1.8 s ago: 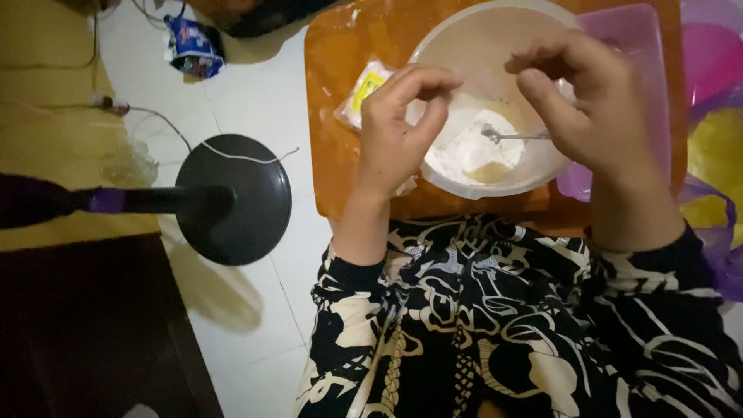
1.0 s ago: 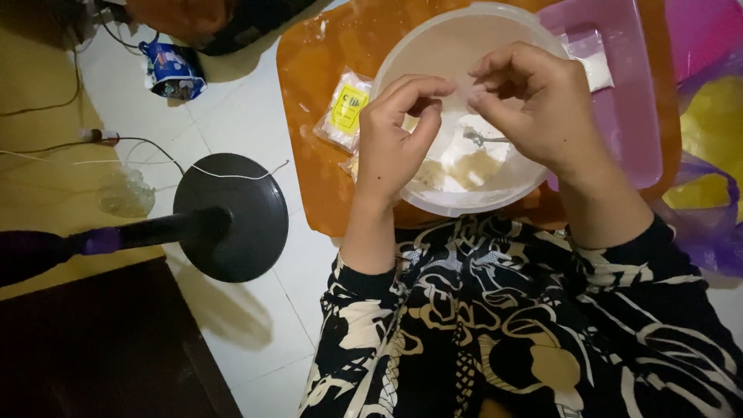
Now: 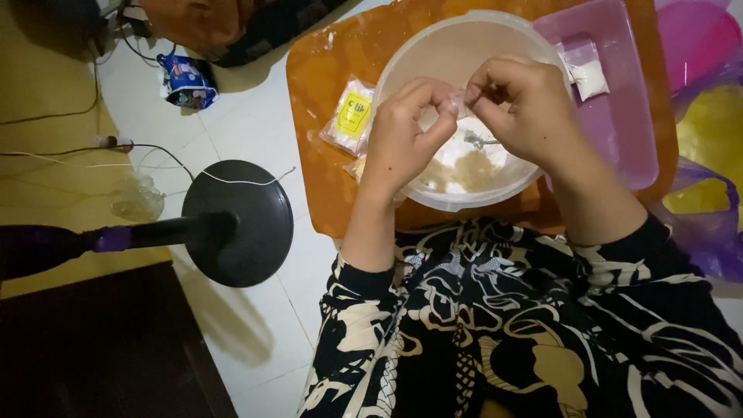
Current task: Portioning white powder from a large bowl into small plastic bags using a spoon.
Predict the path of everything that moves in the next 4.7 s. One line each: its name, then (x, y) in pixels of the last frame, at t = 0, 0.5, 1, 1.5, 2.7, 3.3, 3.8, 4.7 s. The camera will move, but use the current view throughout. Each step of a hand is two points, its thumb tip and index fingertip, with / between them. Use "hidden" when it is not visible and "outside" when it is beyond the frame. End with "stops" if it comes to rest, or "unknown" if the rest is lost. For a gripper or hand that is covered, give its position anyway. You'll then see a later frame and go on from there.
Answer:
small clear plastic bag: (456, 101) (455, 87) (457, 81) (455, 90) (450, 105) (447, 104) (447, 102) (405, 92)
left hand: (451, 115)/(451, 109) (449, 98)/(443, 92) (444, 92)/(436, 107) (469, 112)/(437, 42) (460, 132)/(455, 67) (465, 122)/(448, 74) (464, 122)/(447, 86) (427, 90)/(415, 79)
right hand: (476, 103)/(473, 99) (466, 113)/(465, 96) (476, 98)/(484, 98) (472, 97)/(478, 94) (456, 125)/(455, 113) (457, 112)/(465, 108) (457, 113)/(465, 104) (492, 126)/(494, 109)

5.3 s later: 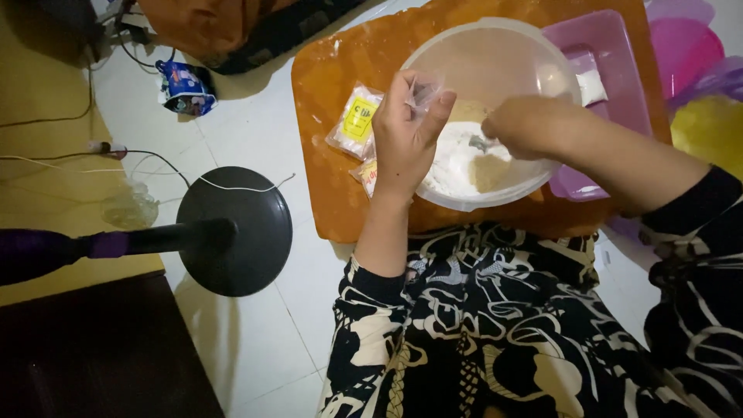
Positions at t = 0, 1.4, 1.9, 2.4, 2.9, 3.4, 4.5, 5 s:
small clear plastic bag: (425, 94) (442, 99) (453, 103) (455, 106) (445, 100) (437, 94) (438, 96) (452, 103)
metal spoon: (485, 144) (516, 57) (516, 60) (517, 64) (515, 73) (477, 106) (531, 55) (547, 54)
left hand: (451, 96)/(435, 87) (472, 107)/(449, 93) (477, 113)/(449, 94) (478, 115)/(451, 88) (469, 103)/(444, 90) (463, 97)/(437, 86) (467, 98)/(440, 92) (474, 112)/(444, 88)
right hand: (512, 137)/(499, 141) (585, 14)/(582, 15) unknown

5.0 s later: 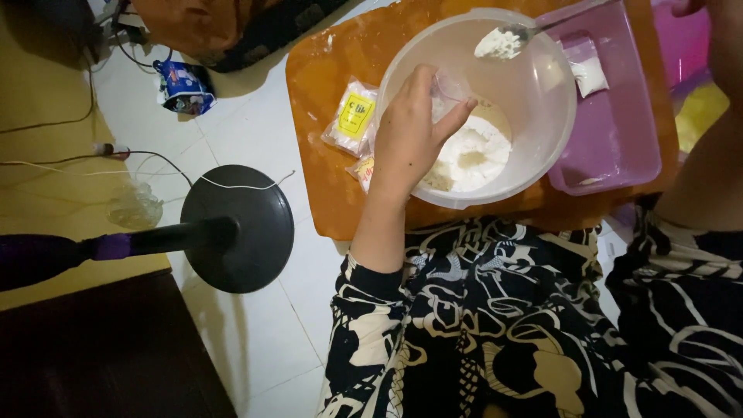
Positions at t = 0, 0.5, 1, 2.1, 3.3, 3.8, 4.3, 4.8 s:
small clear plastic bag: (448, 95) (449, 95) (455, 98) (434, 89) (438, 91) (448, 95) (451, 96) (443, 94)
metal spoon: (548, 40) (561, 39) (536, 48) (526, 81) (515, 47) (519, 49) (524, 51) (514, 75)
left hand: (470, 103)/(440, 80) (473, 105)/(444, 81) (475, 109)/(447, 84) (463, 90)/(440, 84) (470, 94)/(441, 89) (477, 101)/(440, 80) (477, 103)/(441, 80) (471, 99)/(440, 82)

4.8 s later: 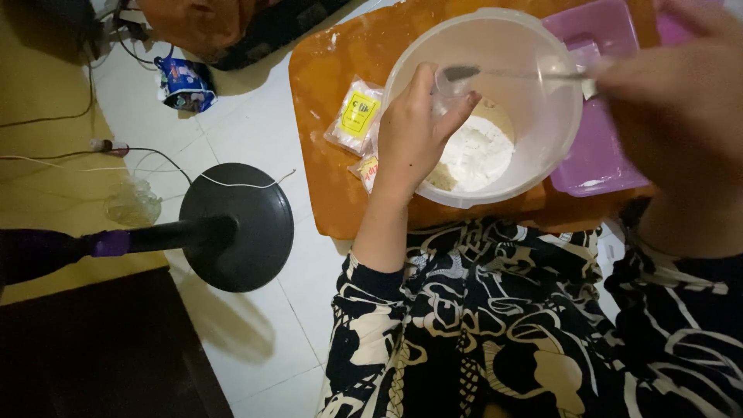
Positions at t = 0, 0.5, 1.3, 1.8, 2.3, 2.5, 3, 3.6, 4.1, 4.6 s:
metal spoon: (520, 74) (481, 102) (502, 69) (521, 57) (539, 46) (520, 68) (518, 84) (566, 36) (474, 114) (468, 126)
left hand: (476, 98)/(445, 80) (462, 88)/(440, 78) (469, 92)/(442, 81) (480, 104)/(442, 81) stops
right hand: (594, 60)/(603, 77) (519, 85)/(504, 60) (549, 38)/(539, 22) unknown

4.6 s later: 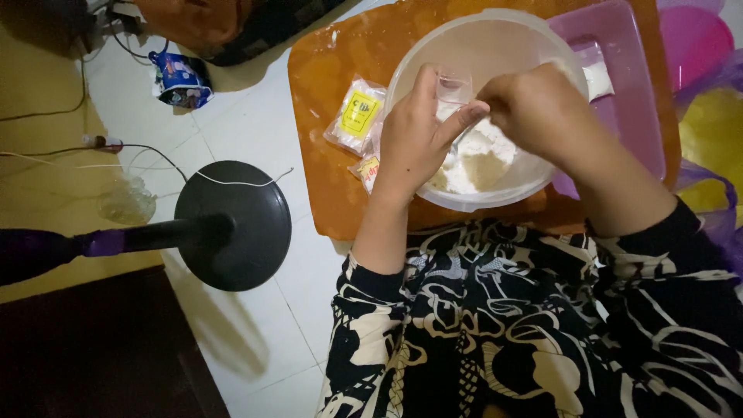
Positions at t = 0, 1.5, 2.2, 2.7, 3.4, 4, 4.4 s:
metal spoon: (469, 128) (516, 89) (535, 74) (473, 127) (492, 79) (548, 24) (547, 37)
left hand: (486, 110)/(451, 84) (486, 109)/(448, 91) (476, 95)/(446, 85) (479, 98)/(447, 88) (476, 91)/(439, 90) (481, 104)/(444, 84) (482, 108)/(447, 89)
right hand: (493, 113)/(484, 105) (559, 61)/(571, 71) (604, 29)/(597, 19) (492, 104)/(498, 110) (519, 63)/(508, 49) outside outside/(670, 2)

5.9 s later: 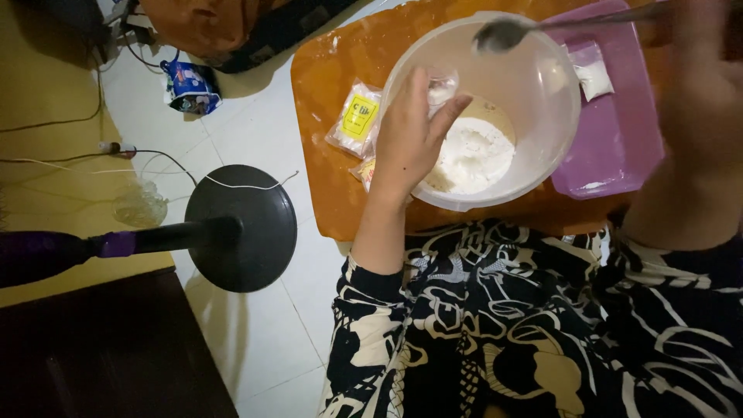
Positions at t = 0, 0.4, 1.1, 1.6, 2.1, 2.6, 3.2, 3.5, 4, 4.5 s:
metal spoon: (563, 24) (493, 125) (495, 82) (543, 25) (536, 47) (506, 81) (567, 31) (505, 101) (480, 143) (483, 141)
right hand: outside/(680, 11) (512, 101)/(501, 84) (537, 50)/(529, 40) outside/(661, 10) outside/(642, 6) (563, 46)/(560, 42) (692, 28)/(680, 18) (538, 76)/(532, 60) (511, 128)/(502, 134) (489, 70)/(486, 64)

